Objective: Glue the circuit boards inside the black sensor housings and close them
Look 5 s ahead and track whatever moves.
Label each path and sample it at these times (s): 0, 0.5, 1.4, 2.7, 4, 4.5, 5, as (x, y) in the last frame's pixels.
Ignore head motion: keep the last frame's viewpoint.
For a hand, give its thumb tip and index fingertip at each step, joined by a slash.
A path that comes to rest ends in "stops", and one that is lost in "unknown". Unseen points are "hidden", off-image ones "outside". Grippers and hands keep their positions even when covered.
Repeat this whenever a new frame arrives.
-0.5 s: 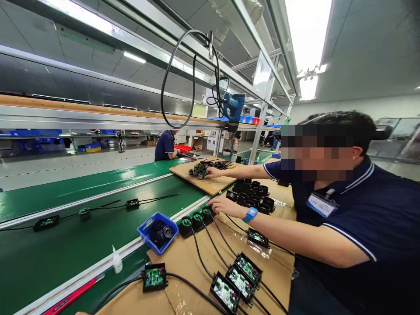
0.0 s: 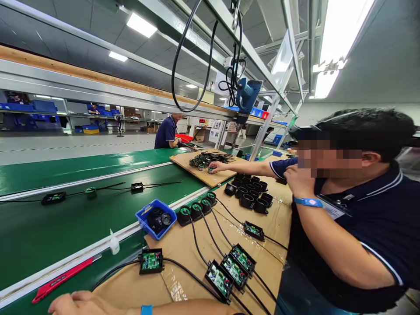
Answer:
black sensor housing with cabled circuit box: (184, 215) (184, 215) (184, 215) (184, 219) outside outside hidden

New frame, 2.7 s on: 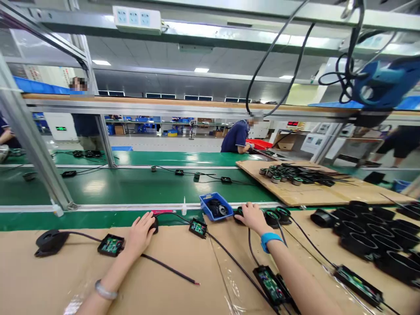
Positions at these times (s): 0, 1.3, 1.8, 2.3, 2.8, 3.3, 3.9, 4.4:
black sensor housing with cabled circuit box: (241, 214) (153, 242) (145, 252) (122, 303) outside outside outside outside
small white glue bottle: (184, 208) (184, 208) (184, 208) (184, 208) (184, 208) (184, 208) (190, 203) (219, 307)
left hand: (151, 226)/(155, 220) (157, 251)/(149, 235) (147, 258)/(147, 241) outside/(133, 283) outside outside outside/(159, 309) outside

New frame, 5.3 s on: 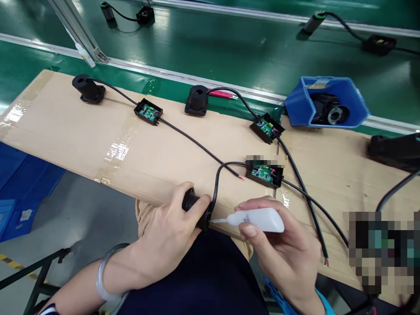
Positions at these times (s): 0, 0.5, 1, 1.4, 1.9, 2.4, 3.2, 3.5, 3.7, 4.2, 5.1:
black sensor housing with cabled circuit box: (198, 208) (197, 209) (197, 209) (196, 210) (196, 210) (201, 212) (199, 214) (198, 206) (187, 187) (181, 176) (182, 175)
small white glue bottle: (255, 220) (247, 226) (245, 227) (245, 224) (247, 223) (256, 236) (244, 242) (316, 218) (350, 139) (232, 102) (214, 121)
left hand: (187, 221)/(206, 198) (186, 222)/(205, 199) (187, 222)/(206, 199) (186, 222)/(206, 200) (185, 222)/(205, 201) (223, 242)/(204, 198) (224, 246)/(203, 202) (212, 231)/(198, 191) (195, 198)/(187, 173) (185, 184)/(189, 162) (179, 186)/(173, 153)
right hand: (239, 218)/(240, 210) (229, 223)/(232, 217) (230, 224)/(230, 217) (230, 223)/(232, 218) (232, 222)/(233, 217) (226, 234)/(239, 216) (221, 237)/(229, 217) (289, 211)/(292, 193) (313, 140)/(319, 133) (224, 111)/(231, 107) (329, 115)/(338, 107)

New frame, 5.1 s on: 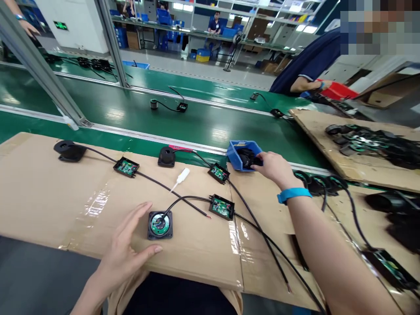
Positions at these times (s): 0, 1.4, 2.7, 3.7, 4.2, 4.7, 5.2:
small white glue bottle: (182, 177) (218, 149) (214, 153) stops
black slotted round cover: (257, 161) (255, 222) (158, 231) (160, 228) (161, 228) stops
left hand: (157, 238)/(151, 206) (222, 163)/(227, 151) (161, 240)/(164, 217) (167, 241)/(166, 231) (166, 242)/(166, 231) (166, 240)/(166, 230) (165, 236)/(168, 231)
right hand: (254, 165)/(256, 160) (266, 218)/(248, 208) (183, 223)/(171, 220) (182, 225)/(182, 230) (186, 225)/(180, 229) stops

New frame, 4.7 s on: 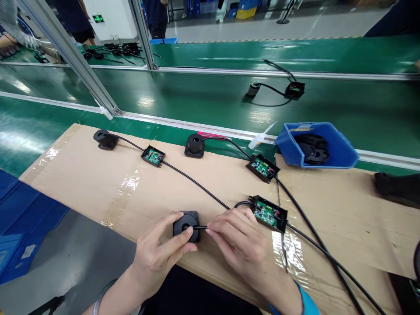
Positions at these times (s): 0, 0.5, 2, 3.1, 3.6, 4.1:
black sensor housing with cabled circuit box: (186, 227) (187, 227) (195, 224) (196, 224) (186, 222) (190, 222)
black slotted round cover: (186, 225) (187, 224) (194, 221) (194, 222) (185, 222) (190, 221)
left hand: (190, 240)/(190, 230) (189, 236)/(193, 232) (198, 217)/(202, 197) (203, 216)/(204, 208) (190, 224)/(190, 210) (196, 231)/(198, 214)
right hand: (213, 226)/(209, 232) (216, 227)/(209, 232) (202, 224)/(194, 203) (202, 223)/(192, 208) unknown

